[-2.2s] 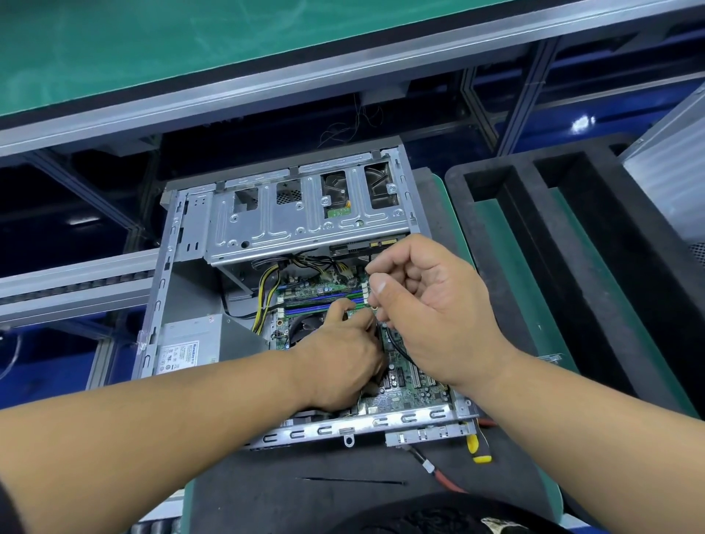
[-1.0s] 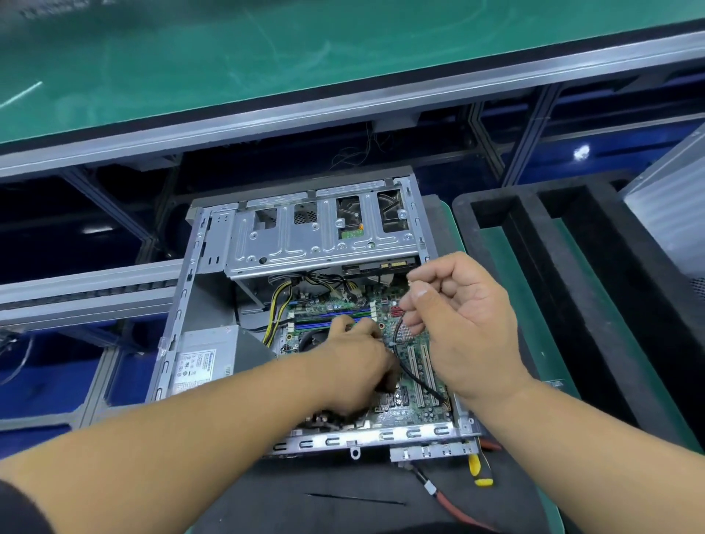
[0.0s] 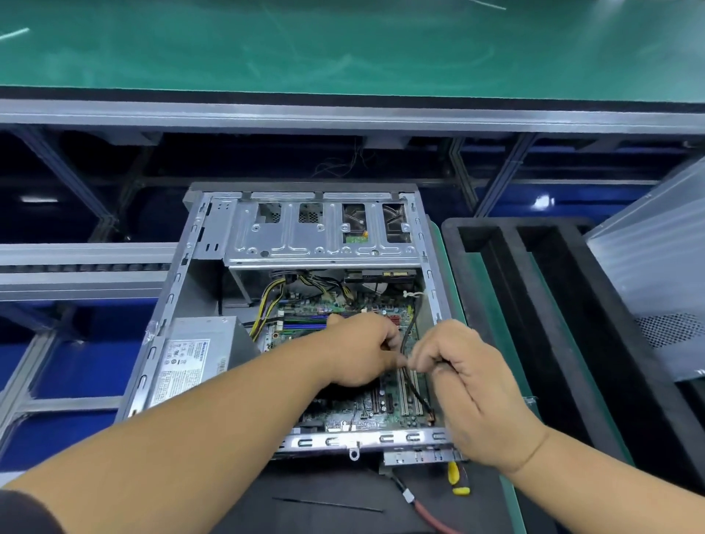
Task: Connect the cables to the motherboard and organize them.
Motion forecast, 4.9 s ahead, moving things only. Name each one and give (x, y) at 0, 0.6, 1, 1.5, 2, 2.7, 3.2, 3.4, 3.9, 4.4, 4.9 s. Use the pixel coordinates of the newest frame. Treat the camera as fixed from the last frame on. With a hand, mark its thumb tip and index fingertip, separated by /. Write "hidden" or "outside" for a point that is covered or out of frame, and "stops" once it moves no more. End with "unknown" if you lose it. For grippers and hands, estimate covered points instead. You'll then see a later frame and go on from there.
looped black cable bundle: (319, 285) (319, 285) (322, 285) (335, 283) hidden hidden hidden hidden hidden hidden (323, 289)
left hand: (404, 355)/(387, 358) (327, 296)/(314, 316) (322, 308)/(319, 309) (334, 292)/(322, 305) (301, 303)/(311, 302) (319, 299)/(322, 301) (322, 295)/(324, 304) (330, 297)/(325, 305) (331, 295)/(324, 307) (315, 298)/(319, 297) (304, 295)/(307, 290)

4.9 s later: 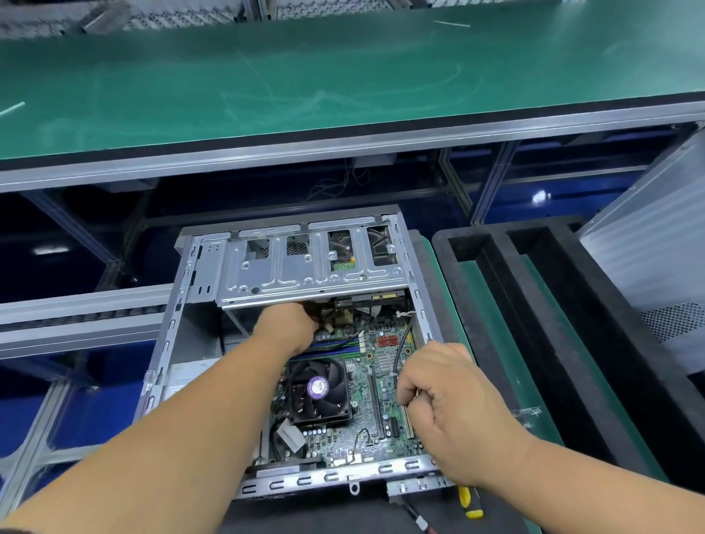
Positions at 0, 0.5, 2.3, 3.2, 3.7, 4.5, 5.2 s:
left hand: (300, 325)/(304, 319) (310, 319)/(306, 309) (295, 317)/(295, 296) (317, 316)/(310, 331) (313, 322)/(307, 334) (314, 318)/(305, 333) (290, 330)/(293, 333)

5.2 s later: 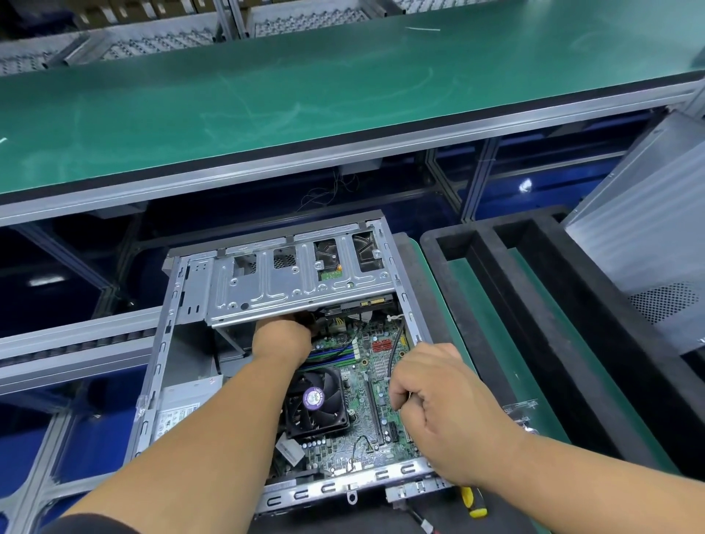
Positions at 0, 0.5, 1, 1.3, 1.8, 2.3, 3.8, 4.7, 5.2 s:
black SATA cable with white label: hidden hidden hidden hidden hidden hidden (583, 389) (648, 327) (655, 336)
left hand: (283, 342)/(288, 345) (281, 345)/(290, 346) (299, 336)/(299, 338) (291, 338)/(296, 344) (297, 335)/(292, 350) (299, 337)/(292, 340) (610, 364)/(624, 348) (639, 313)/(652, 319) (620, 259)/(660, 270)
right hand: (420, 397)/(406, 410) (422, 398)/(406, 411) (422, 398)/(405, 409) (420, 399)/(402, 410) (420, 399)/(405, 411) (422, 397)/(408, 412) (617, 430)/(603, 404) (654, 366)/(664, 384) (682, 375)/(680, 384)

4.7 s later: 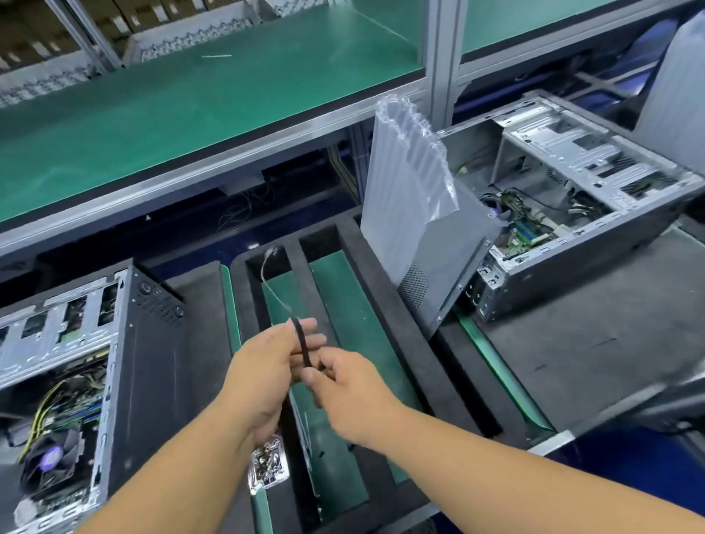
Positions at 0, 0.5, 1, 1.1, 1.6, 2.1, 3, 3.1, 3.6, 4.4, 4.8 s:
black SATA cable with white label: (301, 336) (271, 352) (346, 341) (358, 339) (336, 341) (309, 339) outside outside outside outside outside
gray metal side panel: (449, 255) (449, 255) (449, 255) (433, 255) (400, 252) (416, 239) stops
translucent air-cushion wrap: (403, 193) (403, 193) (403, 193) (403, 193) (365, 191) (373, 223) stops
looped black cable bundle: hidden hidden hidden hidden hidden hidden (100, 371) (100, 371) (100, 371) (110, 368) (116, 366)
left hand: (292, 325)/(314, 326) (222, 291)/(244, 298) (301, 285)/(322, 287) (311, 283)/(332, 286) (287, 289)/(308, 288) (258, 290)/(280, 288) outside outside outside outside (8, 411)/(20, 407)
right hand: (304, 371)/(303, 387) (326, 374)/(321, 383) (451, 343)/(463, 306) (449, 340)/(460, 296) (431, 343)/(432, 305) (400, 352)/(396, 322) (18, 447)/outside outside outside outside (17, 456)/outside

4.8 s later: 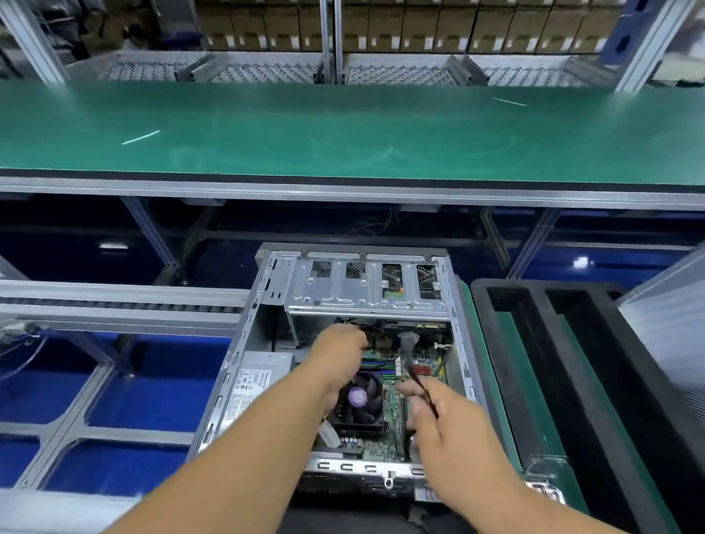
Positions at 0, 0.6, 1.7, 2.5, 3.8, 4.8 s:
black SATA cable with white label: (424, 391) (450, 389) (461, 391) (533, 332) (476, 341) (476, 341)
looped black cable bundle: (369, 334) (349, 335) (333, 336) (339, 335) (336, 335) (332, 321)
left hand: (360, 343)/(364, 343) (339, 332)/(336, 337) (323, 353)/(341, 334) (338, 347)/(340, 327) (326, 356)/(333, 347) (360, 344)/(329, 333)
right hand: (415, 396)/(395, 394) (432, 391)/(416, 385) (441, 385)/(426, 381) (570, 328)/(552, 319) (513, 498)/(504, 488) outside

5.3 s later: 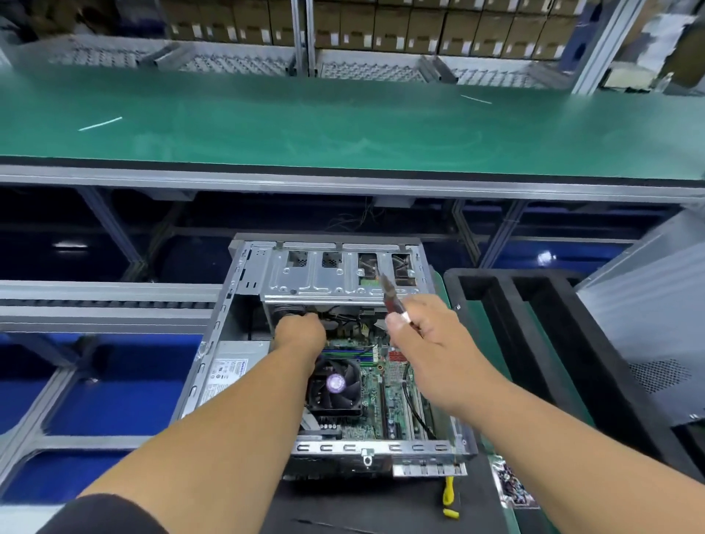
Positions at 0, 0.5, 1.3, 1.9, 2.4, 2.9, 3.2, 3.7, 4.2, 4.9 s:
red-handled cutting pliers: (399, 308) (355, 324) (359, 332) (362, 339) (362, 353) (349, 342) (349, 345) (352, 342) (417, 532) outside
looped black cable bundle: (300, 315) (295, 316) (290, 317) (295, 315) (293, 313) (289, 311) (289, 310) (289, 310) (311, 305) (268, 311)
left hand: (311, 324)/(296, 322) (314, 327)/(308, 325) (306, 337)/(314, 334) (330, 320)/(319, 332) (325, 326)/(327, 334) (322, 328)/(326, 332) (319, 331)/(325, 330) (326, 320)/(322, 328) (313, 319)/(307, 318) (290, 314)/(283, 326)
right hand: (390, 315)/(408, 345) (348, 344)/(360, 351) (342, 371)/(349, 338) (366, 360)/(378, 360) (364, 372)/(371, 359) (354, 362)/(356, 334) (354, 360)/(354, 338) (359, 354)/(349, 319) (397, 530)/(389, 528) outside/(361, 525)

